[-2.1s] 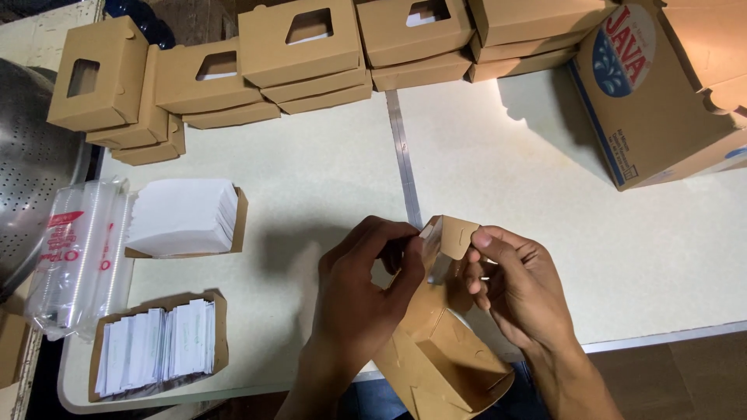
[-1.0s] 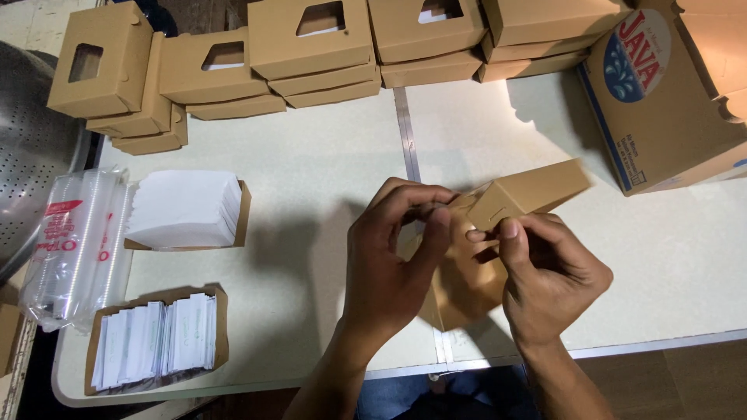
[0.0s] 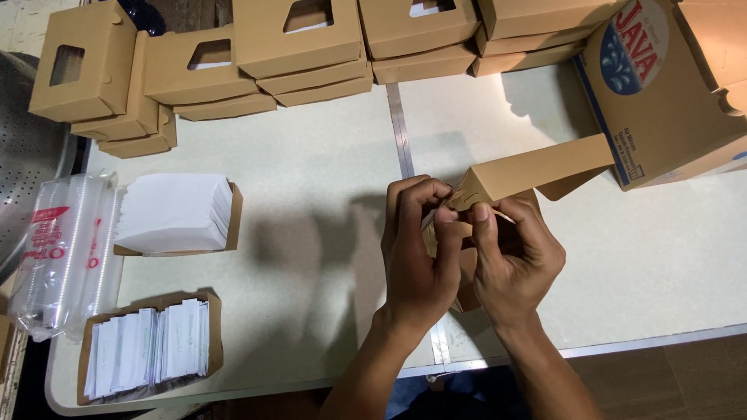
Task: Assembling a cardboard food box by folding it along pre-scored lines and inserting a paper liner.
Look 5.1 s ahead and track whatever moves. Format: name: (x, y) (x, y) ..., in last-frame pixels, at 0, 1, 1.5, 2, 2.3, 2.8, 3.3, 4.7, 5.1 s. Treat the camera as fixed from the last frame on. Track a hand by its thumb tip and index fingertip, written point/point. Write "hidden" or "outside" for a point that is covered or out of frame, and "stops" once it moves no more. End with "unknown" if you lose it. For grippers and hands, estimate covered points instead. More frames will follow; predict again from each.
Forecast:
brown cardboard food box with window: (502, 192) (495, 191) (492, 196) (496, 193) (489, 180) (497, 190) (492, 195) (498, 214) (502, 217)
left hand: (444, 207)/(451, 196) (437, 212)/(446, 203) (443, 216)/(451, 199) (437, 214)/(443, 194) (446, 216)/(448, 193) (439, 209)/(437, 187) (438, 210)/(440, 195) (425, 208)/(423, 197) (423, 206)/(429, 195)
right hand: (486, 203)/(483, 197) (465, 203)/(463, 195) (472, 207)/(471, 191) (469, 205)/(476, 194) (469, 188)/(482, 177) (453, 205)/(447, 196) (452, 207)/(459, 200) (449, 209)/(451, 192) (448, 199)/(448, 208)

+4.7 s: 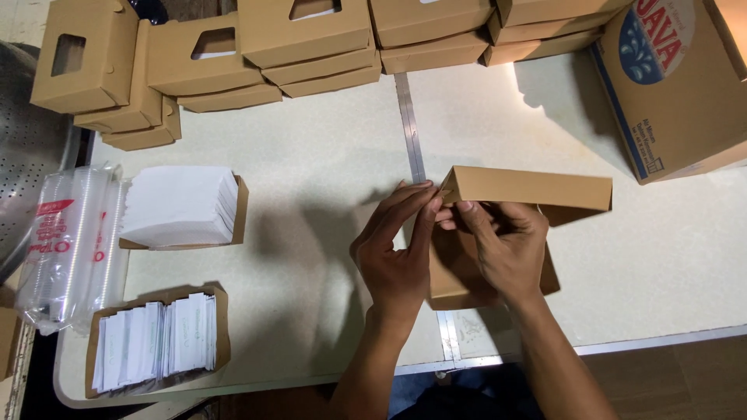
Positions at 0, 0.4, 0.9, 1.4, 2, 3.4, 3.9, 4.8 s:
brown cardboard food box with window: (514, 208) (517, 211) (515, 216) (517, 228) (444, 253) (462, 228) (447, 219) (446, 226)
left hand: (437, 201)/(435, 190) (435, 200)/(441, 188) (437, 199)/(437, 184) (431, 198)/(435, 191) (377, 183)/(380, 174) (386, 175)/(397, 161) (376, 173)/(367, 159) (396, 211)/(387, 200)
right hand: (461, 203)/(462, 184) (459, 192)/(460, 202) (448, 198)/(449, 204) (454, 202)/(456, 201) (520, 242)/(536, 216) (539, 154)/(537, 154) (504, 170)/(521, 137) (484, 181)/(495, 212)

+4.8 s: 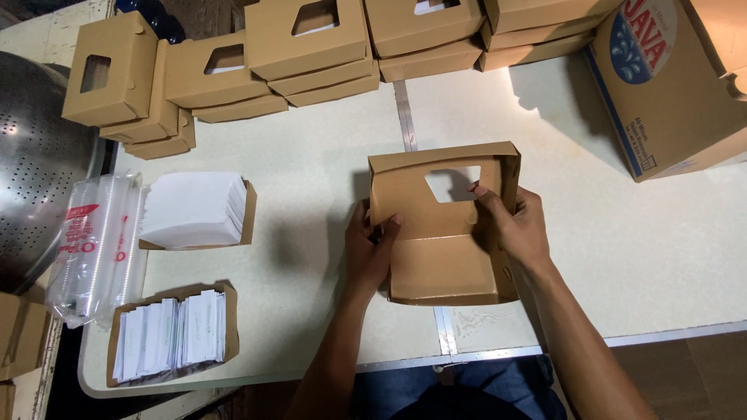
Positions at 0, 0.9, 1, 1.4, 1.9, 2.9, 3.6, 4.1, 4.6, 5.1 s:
brown cardboard food box with window: (441, 226) (453, 213) (454, 208) (457, 201) (438, 213) (408, 211) (409, 219) (411, 219) (411, 219) (395, 231)
white paper liner sheet: hidden hidden hidden (200, 201) (198, 201) (180, 220) (187, 205) (188, 206) (192, 204) (320, 277)
left hand: (394, 213)/(386, 203) (341, 241)/(321, 205) (274, 231)/(278, 226) (204, 244)/(195, 220) (187, 229)/(193, 214) (150, 224)/(150, 227) (149, 240)/(145, 229) (154, 252)/(135, 240) (154, 241)/(142, 238) (302, 278)/(303, 278)
right hand: (476, 183)/(487, 212) (487, 187)/(518, 224) (490, 185)/(520, 220) (493, 176)/(519, 211) (478, 185)/(506, 217) (440, 188)/(465, 217) (436, 192)/(468, 223) (438, 192)/(465, 223) (438, 193)/(465, 225) (436, 201)/(468, 225)

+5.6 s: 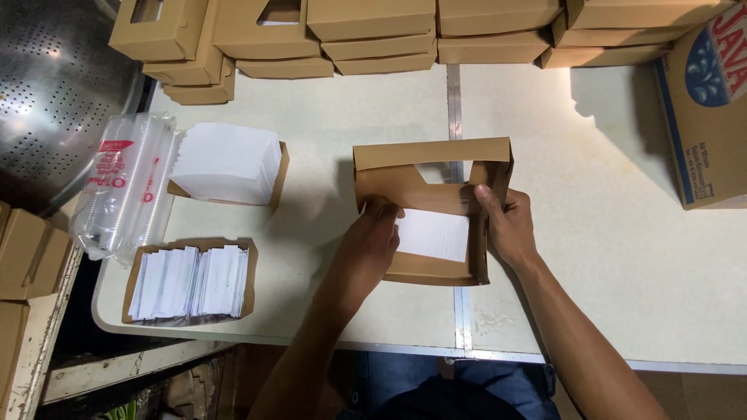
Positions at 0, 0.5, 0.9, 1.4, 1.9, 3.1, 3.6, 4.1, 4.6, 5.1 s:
brown cardboard food box with window: (432, 208) (434, 204) (450, 192) (462, 188) (460, 188) (461, 190) (452, 195) (439, 193) (454, 212) (449, 238)
slim white paper-wrapped packet: hidden hidden hidden hidden (188, 296) (435, 251) (433, 255) (442, 255) (442, 255) hidden
left hand: (396, 224)/(401, 214) (412, 257)/(414, 239) (428, 256)/(430, 226) (224, 274)/(209, 284) (197, 300)/(205, 290) (417, 240)/(418, 237) (413, 244)/(413, 236) (385, 194)/(371, 151) (382, 218)/(381, 192) (371, 260)/(392, 229)
right hand: (477, 186)/(491, 220) (476, 188)/(487, 223) (481, 179)/(505, 214) (503, 170)/(523, 212) (504, 173)/(505, 192) (494, 176)/(509, 215) (491, 176)/(502, 216) (465, 188)/(485, 199) (536, 217)/(532, 187) (520, 268)/(521, 238)

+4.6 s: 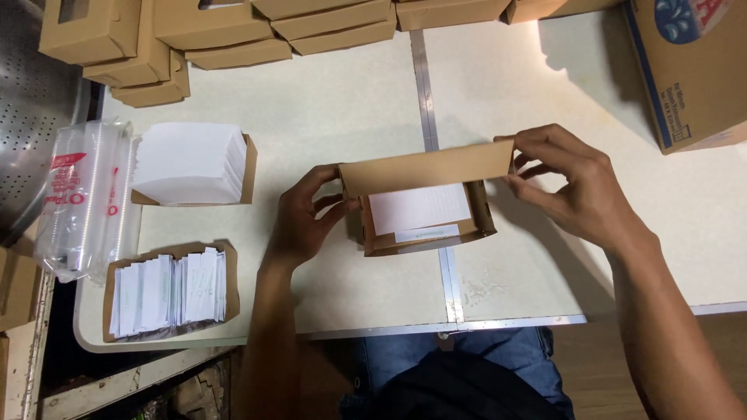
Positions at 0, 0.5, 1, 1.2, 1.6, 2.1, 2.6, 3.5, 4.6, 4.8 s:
brown cardboard food box with window: (426, 187) (425, 215) (428, 216) (428, 210) (436, 210) (438, 214) (438, 213) (442, 185) (439, 177) (439, 178)
left hand: (353, 202)/(349, 175) (348, 246)/(365, 212) (387, 269)/(379, 209) (388, 260)/(377, 201) (396, 257)/(375, 198) (392, 243)/(377, 193) (391, 234)/(380, 193) (393, 224)/(388, 179) (361, 223)/(377, 186) (362, 221)/(378, 185)
right hand: (509, 182)/(501, 150) (500, 236)/(497, 205) (501, 261)/(513, 195) (495, 264)/(504, 218) (509, 235)/(515, 220) (506, 217)/(511, 213) (503, 216)/(518, 173) (391, 256)/(403, 229) (386, 248)/(400, 218) (386, 248)/(398, 219)

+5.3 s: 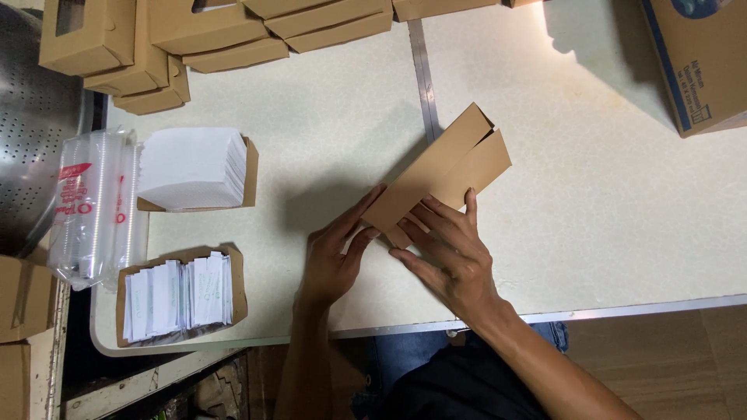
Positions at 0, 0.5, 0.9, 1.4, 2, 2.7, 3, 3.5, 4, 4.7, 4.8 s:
brown cardboard food box with window: (439, 173) (443, 173) (444, 185) (465, 177) (474, 151) (474, 144) (478, 144) (479, 143) (482, 146) (437, 158) (434, 160)
left hand: (375, 228)/(374, 185) (412, 257)/(380, 189) (411, 246)/(386, 200) (432, 230)/(414, 176) (458, 178)/(432, 118) (460, 175)/(436, 125) (469, 169)/(442, 124) (487, 178)/(451, 113) (488, 186)/(461, 116) (466, 197)/(501, 180) (439, 187)/(500, 178)
right hand: (391, 247)/(400, 226) (409, 254)/(431, 236) (518, 160)/(513, 143) (512, 191)/(516, 171) (501, 168)/(493, 156) (498, 169)/(494, 150) (504, 169)/(500, 153) (497, 169)/(504, 148) (488, 175)/(506, 151) (519, 156)/(474, 156) (500, 160)/(480, 165)

